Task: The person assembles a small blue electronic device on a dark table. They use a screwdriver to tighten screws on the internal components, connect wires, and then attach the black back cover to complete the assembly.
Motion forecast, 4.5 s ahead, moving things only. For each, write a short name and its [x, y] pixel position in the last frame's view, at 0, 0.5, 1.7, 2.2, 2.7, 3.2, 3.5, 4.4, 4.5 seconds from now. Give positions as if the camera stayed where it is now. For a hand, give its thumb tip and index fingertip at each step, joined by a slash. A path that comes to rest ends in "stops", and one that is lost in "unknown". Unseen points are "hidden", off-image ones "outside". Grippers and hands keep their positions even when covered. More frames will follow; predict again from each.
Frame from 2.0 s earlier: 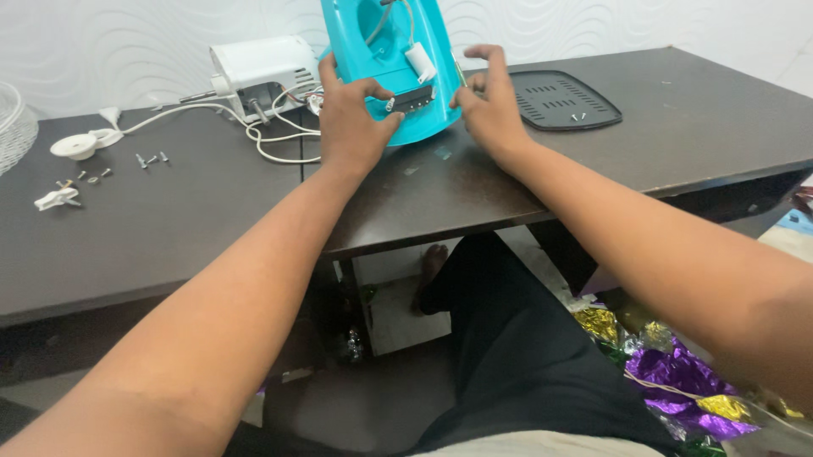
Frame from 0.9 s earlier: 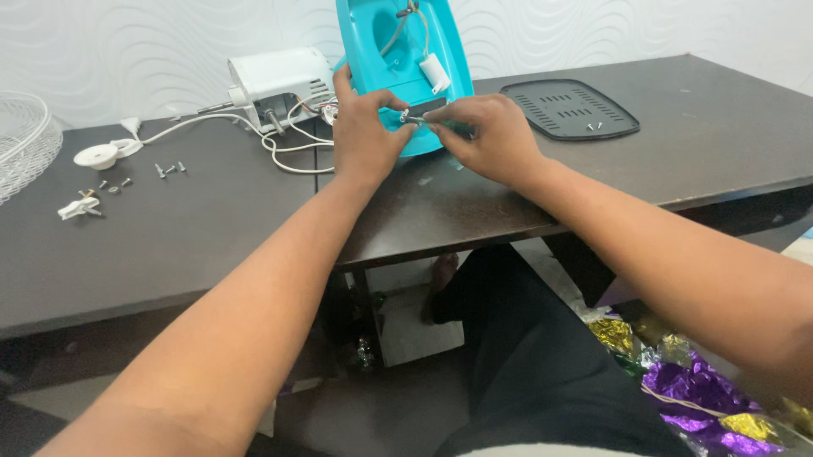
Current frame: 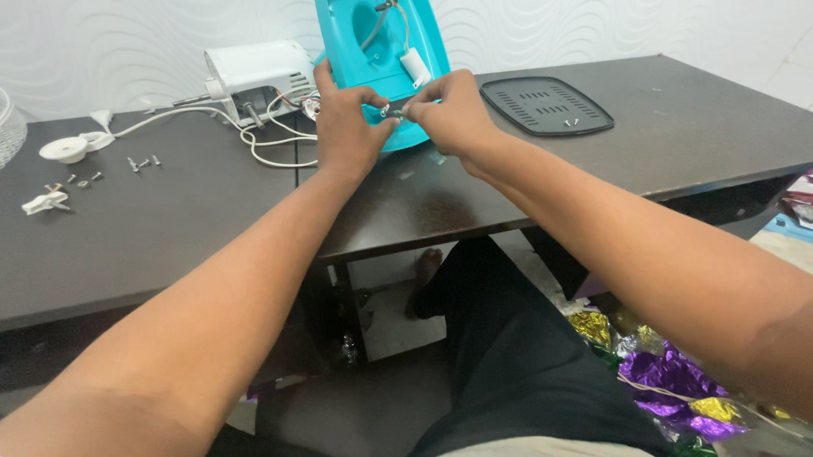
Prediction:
turquoise plastic fan base: [384, 66] [388, 68] [367, 67] [371, 65] [369, 63] [371, 61] [365, 61] stops
green-handled screwdriver: [409, 112] [487, 77] [474, 95] [475, 97] [599, 77] [578, 86] [501, 82] [452, 94] [449, 92]
small silver screw: [567, 123] [567, 123] [567, 123] [567, 123] [568, 119] [569, 116] [478, 105] [422, 95] [418, 98]
left hand: [395, 124]/[381, 111] [397, 128]/[385, 106] [417, 118]/[413, 95] [419, 117]/[416, 99] [417, 119]/[414, 101] [415, 120]/[415, 102] [411, 118]/[412, 100] [410, 118]/[405, 99] [410, 119]/[405, 99]
right hand: [408, 109]/[415, 117] [481, 87]/[464, 69] [452, 113]/[462, 121] [452, 112]/[463, 120] [572, 114]/[583, 106] [568, 116]/[577, 109] [486, 106]/[486, 106] [423, 101]/[421, 94] [421, 102]/[421, 98]

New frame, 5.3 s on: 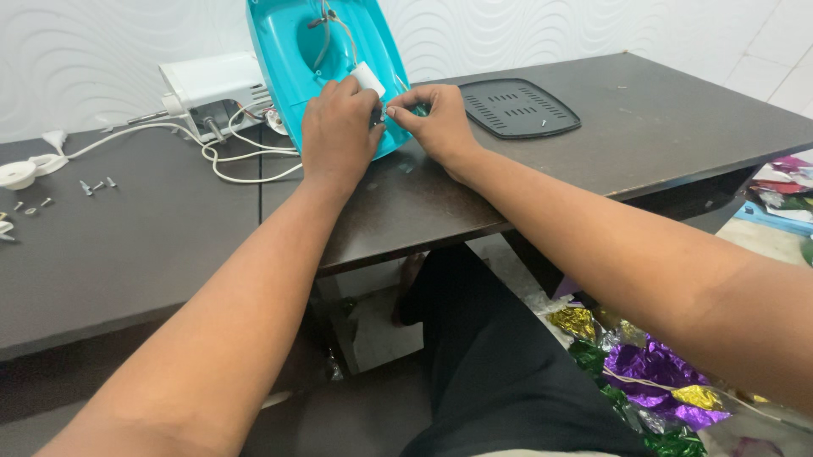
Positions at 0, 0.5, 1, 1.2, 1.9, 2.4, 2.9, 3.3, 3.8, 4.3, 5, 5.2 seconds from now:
green-handled screwdriver: [415, 103] [414, 103] [415, 100] [413, 105] [433, 112] [423, 114] [422, 116] [424, 116] [420, 108] [412, 104] stops
right hand: [391, 113]/[390, 112] [390, 113]/[393, 107] [397, 104]/[392, 92] [420, 101]/[421, 81] [416, 108]/[420, 100] [414, 118]/[414, 113] [413, 119]/[413, 113] [414, 110]/[414, 113] [409, 118]/[420, 105] [403, 113]/[416, 97] [410, 118]/[412, 99] [403, 115]/[413, 106]

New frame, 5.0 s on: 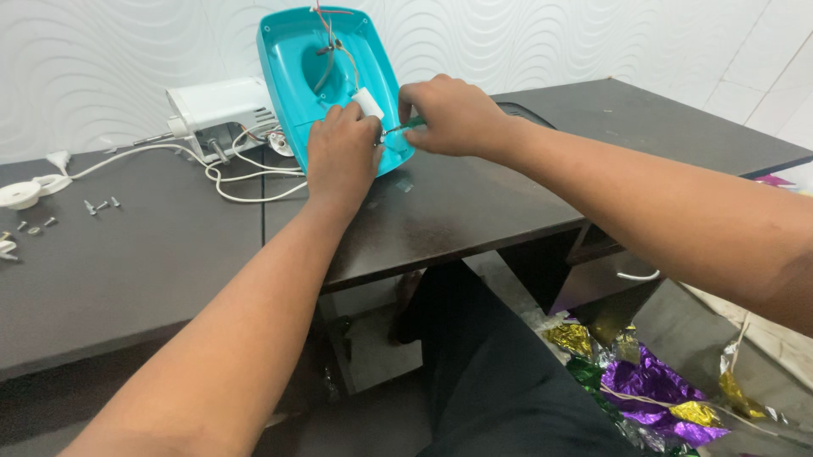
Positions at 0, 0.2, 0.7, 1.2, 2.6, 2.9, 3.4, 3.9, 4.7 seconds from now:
green-handled screwdriver: [414, 123] [414, 122] [420, 127] [418, 131] [409, 143] [424, 131] [425, 139] stops
right hand: [409, 138]/[411, 120] [403, 134]/[412, 126] [404, 136]/[413, 129] [408, 138]/[415, 123] [402, 152]/[409, 142] [405, 135]/[417, 126] [414, 138]/[415, 136] [411, 136]/[414, 135] [408, 131]/[422, 139]

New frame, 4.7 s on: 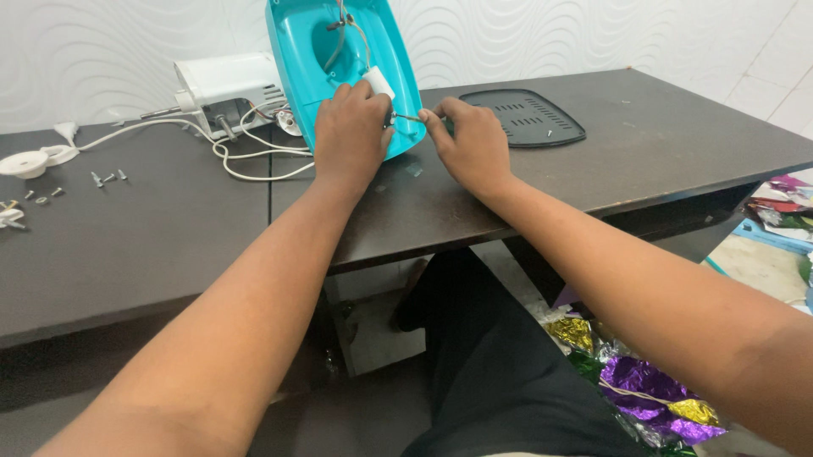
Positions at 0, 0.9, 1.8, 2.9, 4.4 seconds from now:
green-handled screwdriver: [436, 121] [434, 121] [426, 106] [424, 114] [426, 113]
right hand: [420, 112]/[434, 122] [420, 124]/[429, 120] [410, 110]/[426, 108] stops

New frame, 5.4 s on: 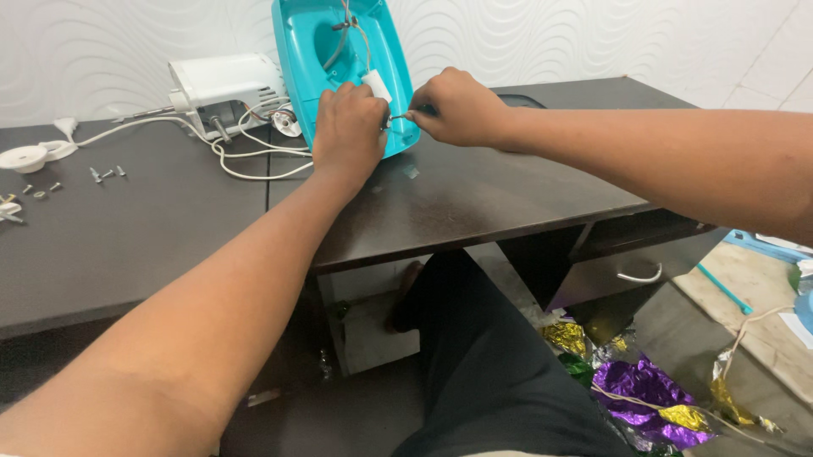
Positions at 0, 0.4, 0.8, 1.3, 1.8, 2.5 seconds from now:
green-handled screwdriver: [420, 112] [417, 114] [416, 117] [430, 108] [396, 84] [421, 73]
white cylindrical capacitor: [377, 86] [377, 86] [377, 86] [377, 86] [377, 80] [389, 56]
left hand: [376, 129]/[382, 126] [379, 130]/[383, 124] [378, 130]/[381, 126] [377, 85]/[370, 63] [307, 54]/[282, 48] [307, 50]/[290, 42]
right hand: [411, 119]/[417, 117] [415, 118]/[419, 117] [413, 118]/[421, 121] [426, 107]/[424, 121] [370, 100]/[394, 73] [391, 77]/[400, 53]

